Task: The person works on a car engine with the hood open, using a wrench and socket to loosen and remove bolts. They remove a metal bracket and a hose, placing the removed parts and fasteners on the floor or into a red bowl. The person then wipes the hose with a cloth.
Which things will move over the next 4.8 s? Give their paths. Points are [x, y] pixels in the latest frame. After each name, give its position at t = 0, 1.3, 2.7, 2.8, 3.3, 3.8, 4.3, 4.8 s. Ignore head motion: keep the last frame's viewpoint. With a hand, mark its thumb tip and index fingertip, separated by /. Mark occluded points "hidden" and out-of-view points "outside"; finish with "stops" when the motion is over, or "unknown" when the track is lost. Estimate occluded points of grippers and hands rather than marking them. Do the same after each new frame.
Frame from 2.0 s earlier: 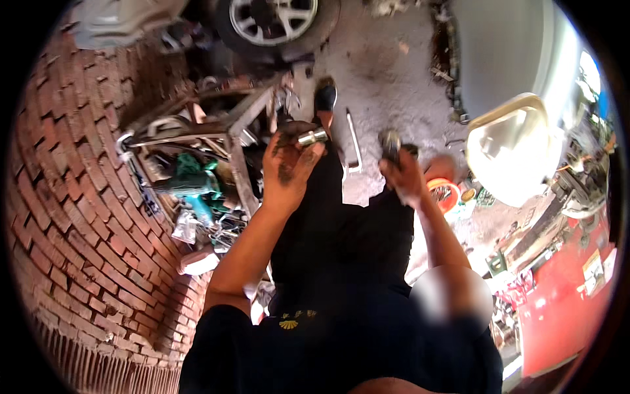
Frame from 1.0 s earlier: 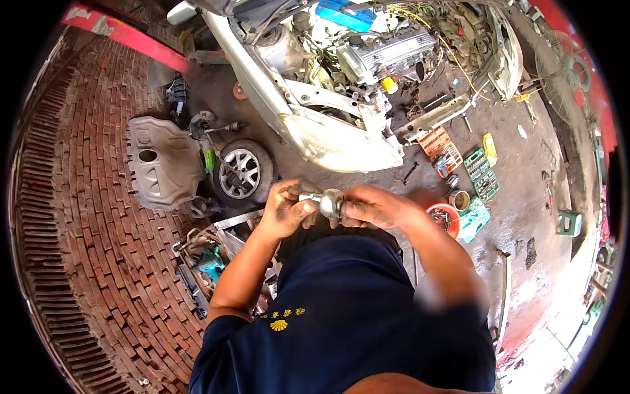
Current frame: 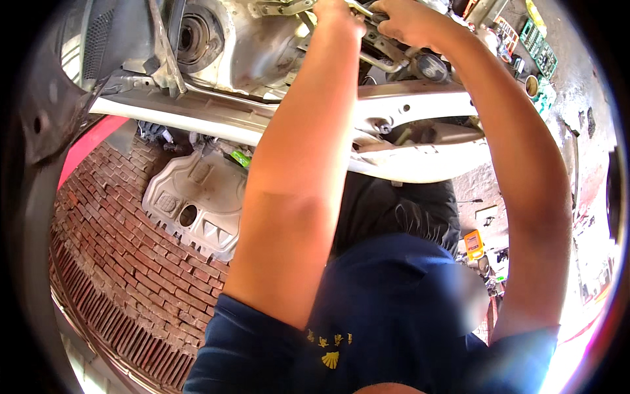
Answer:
ratchet wrench with black grip: [366, 13] [400, 10] [398, 28] [407, 30] [509, 128] [515, 256] [542, 263] [567, 228]
short chrome socket: hidden hidden hidden outside [450, 58] [555, 172] [577, 215] [586, 207]
left hand: outside outside outside outside [414, 32]/[441, 41] [520, 134]/[528, 128] [570, 197]/[571, 188] [590, 208]/[586, 203]
right hand: [388, 31]/[381, 31] [407, 19]/[411, 8] [424, 48]/[416, 23] [445, 65]/[433, 34] [555, 150]/[533, 138] [496, 323]/[512, 324] [510, 310]/[524, 306] [554, 245]/[560, 223]

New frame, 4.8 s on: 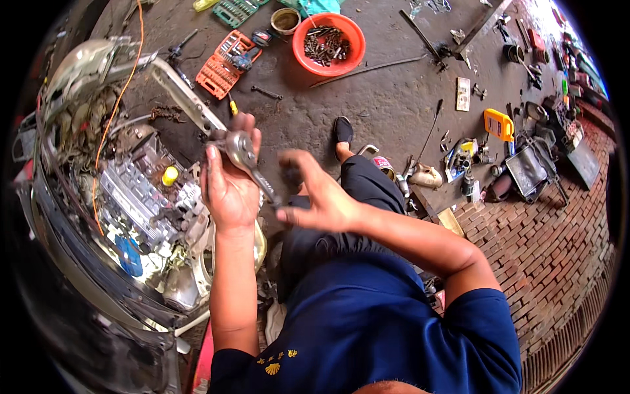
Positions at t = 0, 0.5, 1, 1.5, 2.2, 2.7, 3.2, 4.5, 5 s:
ratchet wrench with black grip: [261, 180] [326, 103] [336, 74] [347, 72] [356, 72] [341, 41] [343, 38] [350, 56] [376, 73]
short chrome socket: [219, 139] [302, 82] [314, 71] [275, 91] hidden hidden hidden [274, 92] [259, 143]
left hand: [206, 147]/[225, 122] [304, 83]/[308, 77] [316, 71]/[318, 70] [278, 90]/[280, 91] [268, 132]/[267, 133] [263, 143]/[269, 151] [265, 140]/[271, 147] [276, 88]/[280, 91] [260, 138]/[266, 137]
right hand: [284, 215]/[284, 163] [333, 80]/[313, 105] [321, 71]/[325, 68] [343, 50]/[345, 55] [355, 75]/[359, 76] [328, 37]/[325, 35] [330, 38]/[329, 38] [336, 45]/[339, 46] [357, 62]/[368, 70]

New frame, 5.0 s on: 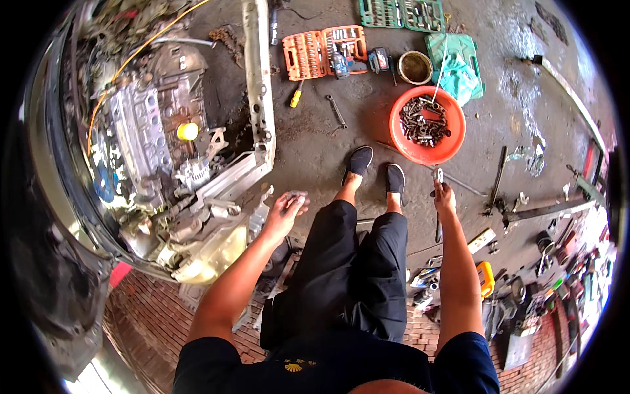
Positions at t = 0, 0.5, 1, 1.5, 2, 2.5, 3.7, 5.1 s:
ratchet wrench with black grip: [439, 202] [473, 224] [448, 178] [302, 117] [339, 53] [324, 32] [222, 337] [223, 332]
short chrome socket: [295, 199] [279, 306] [289, 314] hidden hidden hidden [384, 331] [358, 347]
left hand: [301, 198]/[306, 195] [283, 303]/[286, 301] [288, 313]/[292, 307] [208, 297]/[210, 288] [237, 286]/[242, 282] [307, 300]/[315, 297] [375, 331]/[381, 324] [351, 345]/[358, 346]
right hand: [436, 179]/[436, 190] [465, 206]/[467, 206] [432, 173]/[437, 168] [275, 121]/[286, 118] [327, 67]/[337, 52] [305, 51]/[317, 43] [239, 340]/[231, 335] [231, 331]/[230, 328]

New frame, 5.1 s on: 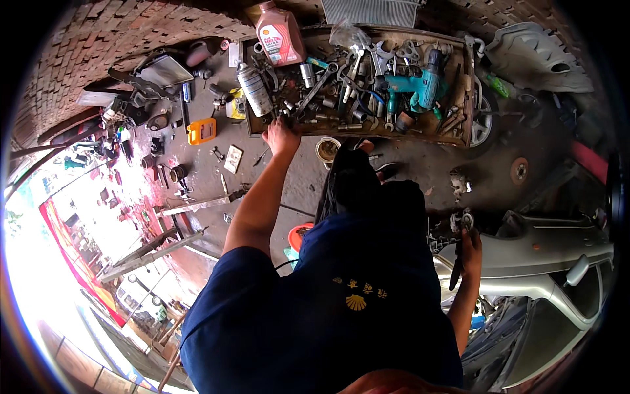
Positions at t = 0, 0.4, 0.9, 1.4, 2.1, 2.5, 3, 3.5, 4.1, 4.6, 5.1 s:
ratchet wrench with black grip: [462, 248] [463, 227] [470, 230] [475, 184] [466, 167] [489, 233] [435, 336] [390, 340] [436, 314] [451, 294] [456, 293]
long dark socket with extension: hidden hidden hidden [409, 91] [451, 111] [496, 190] [457, 323] [407, 339] [453, 318] hidden hidden
left hand: [294, 124]/[284, 117] [310, 118]/[308, 112] [315, 101]/[313, 96] [398, 93]/[412, 84] [444, 109]/[452, 109] [501, 190]/[504, 186] [456, 333]/[458, 319] [403, 348]/[403, 344] [451, 307]/[451, 304] [463, 289]/[457, 288] [467, 288]/[460, 290]
right hand: [463, 230]/[462, 230] [463, 210]/[463, 204] [469, 209]/[468, 204] [471, 181]/[473, 170] [446, 179]/[458, 152] [464, 233]/[488, 215] [424, 330]/[441, 326] [389, 332]/[390, 332] [429, 329]/[426, 323] [454, 302]/[449, 299] [459, 297]/[453, 295]

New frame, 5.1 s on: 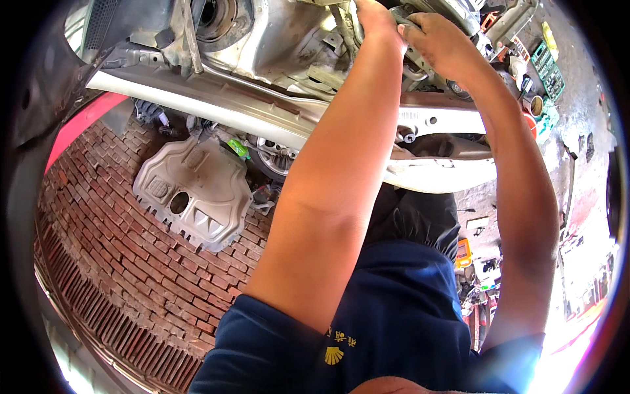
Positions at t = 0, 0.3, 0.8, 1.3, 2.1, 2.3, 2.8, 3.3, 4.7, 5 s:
ratchet wrench with black grip: [406, 21] [391, 7] [374, 1] [370, 14] [407, 46] [403, 40] [393, 28] [392, 18] hidden hidden
long dark socket with extension: hidden hidden hidden outside [395, 2] [393, 3] [388, 5] outside hidden hidden
left hand: outside outside outside [359, 5]/[382, 8] [405, 19]/[407, 24] [430, 19]/[422, 18] outside outside outside outside
right hand: [404, 31]/[418, 45] [390, 21]/[405, 19] outside/[388, 10] [373, 10]/[383, 17] [412, 52]/[405, 46] [422, 45]/[422, 43] [404, 33]/[400, 23] [402, 22]/[395, 11] [369, 11]/[370, 14] [369, 22]/[372, 21]

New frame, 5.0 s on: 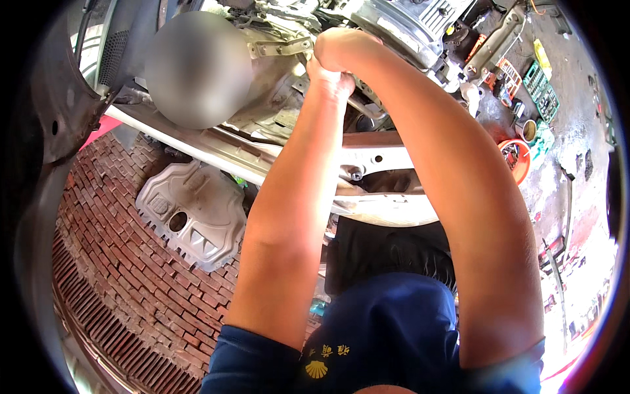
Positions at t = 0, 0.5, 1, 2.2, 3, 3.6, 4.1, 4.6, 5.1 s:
ratchet wrench with black grip: hidden [329, 52] [393, 98] outside hidden hidden hidden hidden hidden
left hand: [325, 38]/[339, 34] [330, 35]/[339, 34] [340, 88]/[355, 72] [276, 31]/[264, 27] [283, 45]/[267, 42] [279, 37]/[263, 41] stops
right hand: [337, 63]/[342, 61] [326, 45]/[340, 51] [418, 143]/[416, 101] outside outside outside stops

